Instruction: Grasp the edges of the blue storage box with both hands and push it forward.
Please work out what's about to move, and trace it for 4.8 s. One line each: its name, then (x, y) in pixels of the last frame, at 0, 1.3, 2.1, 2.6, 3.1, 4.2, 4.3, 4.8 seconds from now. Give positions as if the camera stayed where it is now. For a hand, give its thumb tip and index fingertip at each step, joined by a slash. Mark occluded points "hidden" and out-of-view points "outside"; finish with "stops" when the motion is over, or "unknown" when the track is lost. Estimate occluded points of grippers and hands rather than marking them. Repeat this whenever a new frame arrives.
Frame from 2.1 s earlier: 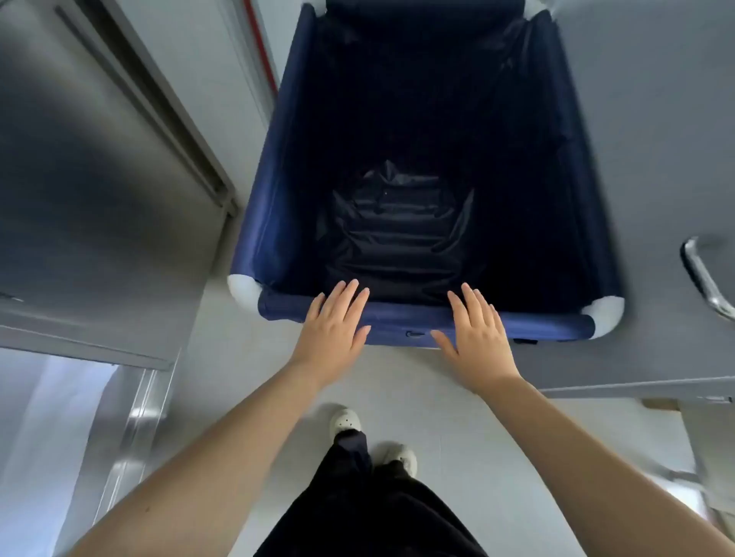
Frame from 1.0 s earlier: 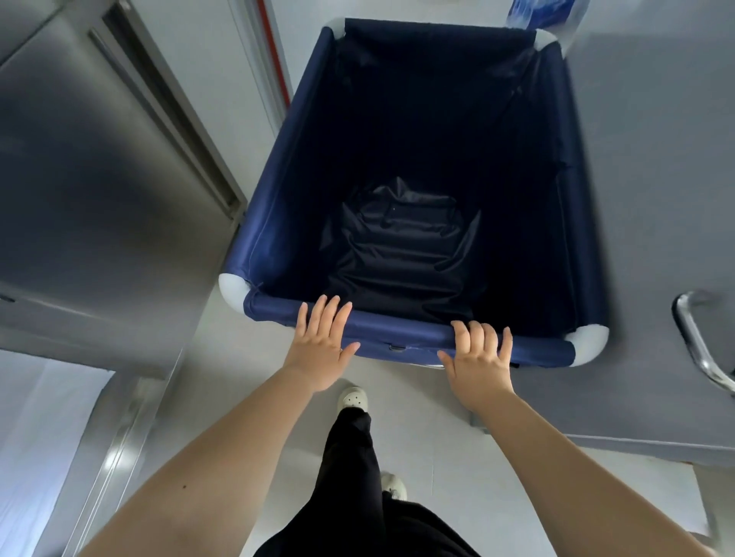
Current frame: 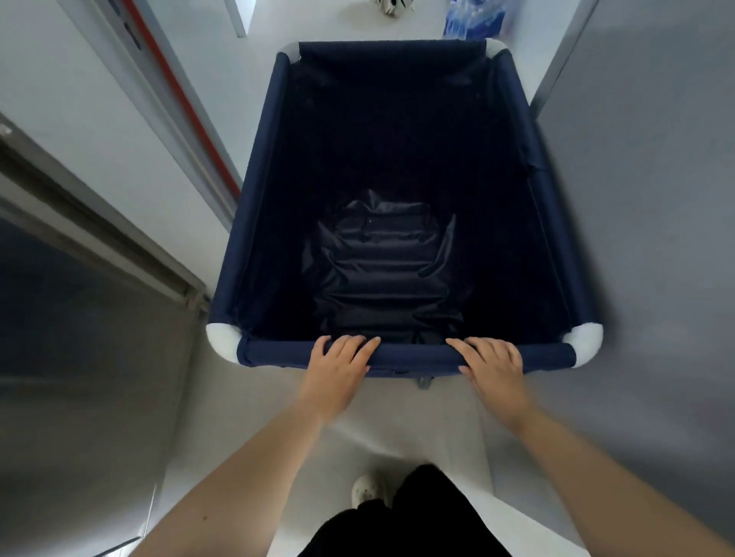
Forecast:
navy blue fabric storage box on wheels: (399, 204) (387, 58) outside outside outside outside outside outside
left hand: (361, 370)/(368, 340) (368, 181)/(372, 164) (369, 95)/(369, 88) (376, 63)/(376, 55) (396, 35)/(395, 26) (425, 10)/outside (419, 8)/outside outside
right hand: (464, 371)/(455, 342) (437, 185)/(434, 166) (417, 104)/(419, 94) (421, 63)/(424, 55) (434, 32)/(436, 25) outside outside (400, 4)/(410, 2)

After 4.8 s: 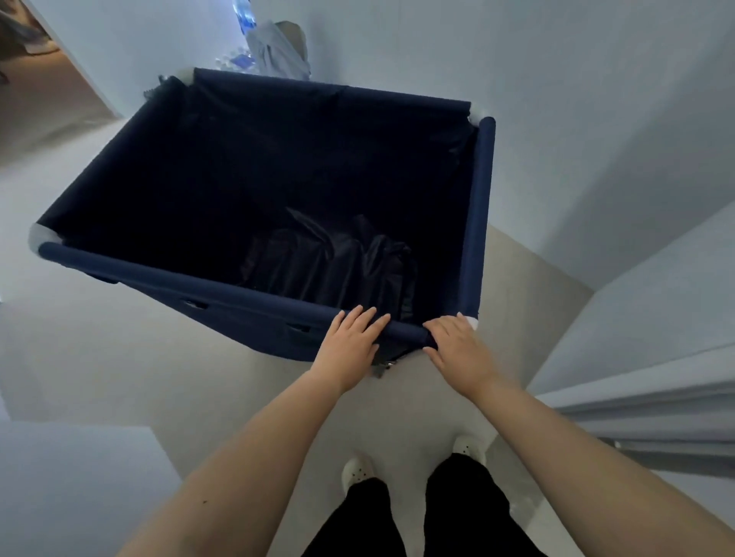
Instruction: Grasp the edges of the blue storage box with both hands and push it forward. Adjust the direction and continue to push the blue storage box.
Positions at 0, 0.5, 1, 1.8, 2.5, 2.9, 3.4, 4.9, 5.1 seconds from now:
navy blue fabric storage box on wheels: (293, 207) (304, 190) (356, 183) (438, 195) (461, 207) (435, 204) (422, 195) (371, 138) (355, 141)
left hand: (376, 338)/(385, 307) (398, 323)/(405, 304) (471, 315)/(479, 293) (575, 335)/(589, 311) (464, 336)/(481, 300) (329, 307)/(336, 284) (328, 304)/(337, 283) (248, 239)/(279, 225) (227, 226)/(256, 210)
right hand: (422, 344)/(423, 320) (443, 333)/(445, 310) (507, 321)/(518, 305) (608, 340)/(628, 327) (522, 350)/(546, 320) (400, 320)/(425, 300) (396, 309)/(427, 291) (282, 243)/(302, 230) (251, 228)/(271, 223)

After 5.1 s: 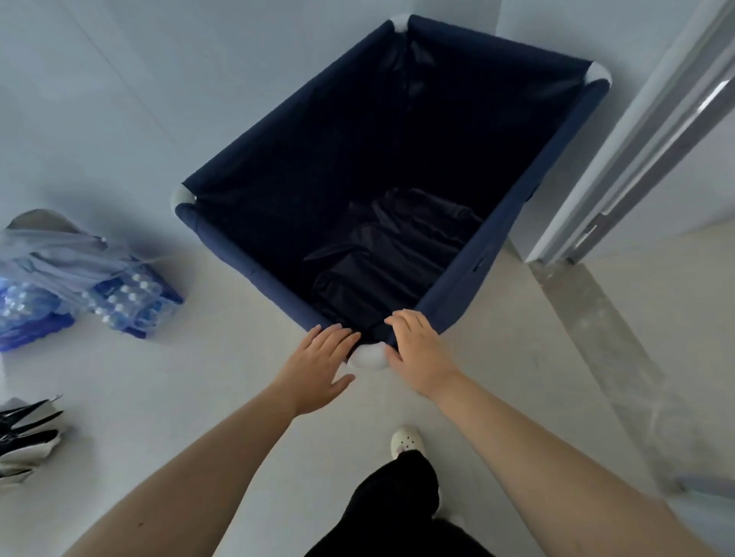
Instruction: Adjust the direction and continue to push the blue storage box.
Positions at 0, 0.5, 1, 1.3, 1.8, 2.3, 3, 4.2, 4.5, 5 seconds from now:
navy blue fabric storage box on wheels: (390, 178) (349, 192) (310, 176) (299, 182) (261, 224) (216, 264) (228, 230) (351, 153) (349, 148) (316, 146)
left hand: (356, 372)/(355, 331) (304, 334)/(320, 304) (250, 297)/(260, 271) (241, 302)/(247, 281) (196, 342)/(203, 321) (157, 395)/(164, 372) (181, 357)/(198, 335) (267, 246)/(281, 233) (266, 245)/(281, 233) (231, 219)/(246, 204)
right hand: (386, 342)/(389, 319) (341, 362)/(351, 334) (302, 351)/(325, 320) (290, 369)/(314, 344) (249, 417)/(268, 395) (215, 470)/(234, 450) (240, 418)/(263, 410) (302, 314)/(322, 307) (303, 313)/(324, 305) (270, 280)/(294, 264)

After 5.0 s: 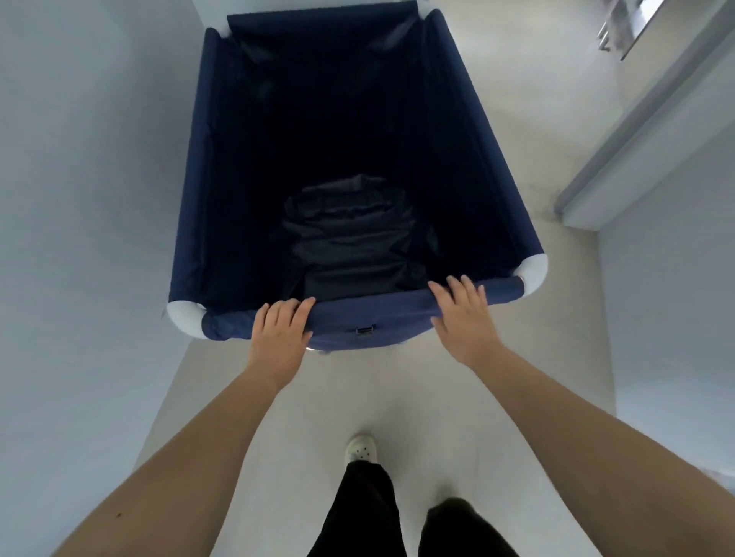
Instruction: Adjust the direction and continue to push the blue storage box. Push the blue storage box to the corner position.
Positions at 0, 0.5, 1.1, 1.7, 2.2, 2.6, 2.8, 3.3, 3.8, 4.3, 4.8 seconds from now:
navy blue fabric storage box on wheels: (345, 172) (349, 212) (345, 286) (324, 244) (309, 192) (302, 172) (305, 169) (308, 163) (289, 161) (259, 148) (242, 135)
left hand: (305, 335)/(303, 305) (325, 396)/(315, 372) (388, 519)/(369, 489) (346, 448)/(338, 421) (305, 361)/(300, 333) (284, 320)/(280, 301) (282, 319)/(278, 302) (279, 328)/(278, 301) (225, 313)/(229, 294) (140, 285)/(149, 263) (99, 259)/(109, 238)
right hand: (434, 312)/(434, 279) (439, 365)/(430, 339) (503, 452)/(489, 427) (462, 385)/(447, 360) (414, 310)/(403, 289) (391, 294)/(384, 272) (388, 295)/(381, 273) (390, 298)/(382, 272) (340, 301)/(335, 274) (256, 292)/(252, 264) (222, 286)/(210, 247)

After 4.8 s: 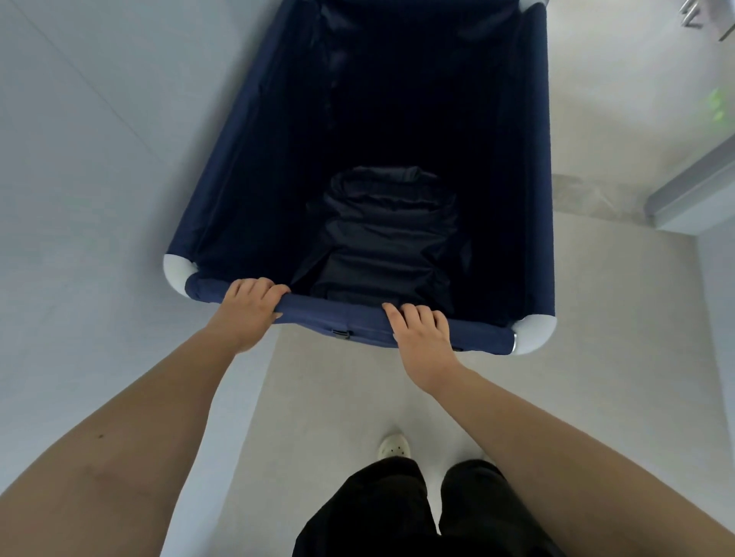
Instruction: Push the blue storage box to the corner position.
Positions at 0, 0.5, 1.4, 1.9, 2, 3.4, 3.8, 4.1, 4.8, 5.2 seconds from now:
navy blue fabric storage box on wheels: (385, 161) (387, 157) (389, 167) (389, 167) (389, 167) (396, 148) (383, 158) (380, 157) (378, 147) (372, 144)
left hand: (269, 319)/(275, 295) (283, 309)/(281, 275) (569, 254)/(549, 226) (594, 145)/(578, 117) (583, 127)/(567, 100) (545, 141)/(526, 129) (531, 142)/(514, 127) (528, 142)/(511, 127) (522, 142)/(506, 126) (514, 141)/(498, 124)
right hand: (408, 349)/(393, 305) (441, 342)/(437, 305) (608, 282)/(601, 251) (641, 146)/(633, 118) (626, 125)/(618, 96) (553, 76)/(533, 66) (535, 71)/(518, 63) (532, 74)/(518, 63) (534, 72)/(521, 61) (527, 74)/(514, 61)

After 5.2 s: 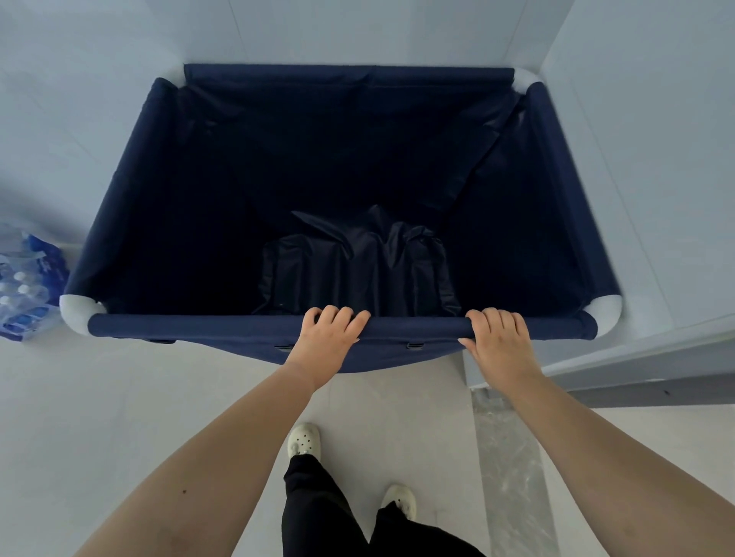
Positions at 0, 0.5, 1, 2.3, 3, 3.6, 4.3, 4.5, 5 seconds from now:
navy blue fabric storage box on wheels: (345, 207) (350, 207) (365, 207) (343, 206) (343, 204) (346, 205) (355, 208) stops
left hand: (348, 338)/(357, 310) (355, 334)/(354, 302) (195, 333)/(191, 297) (169, 333)/(171, 306) (130, 334)/(137, 308) (129, 332)/(141, 304) stops
right hand: (468, 346)/(481, 324) (457, 340)/(472, 316) (395, 339)/(422, 310) (235, 334)/(240, 310) (242, 339)/(252, 317) (237, 334)/(249, 314) stops

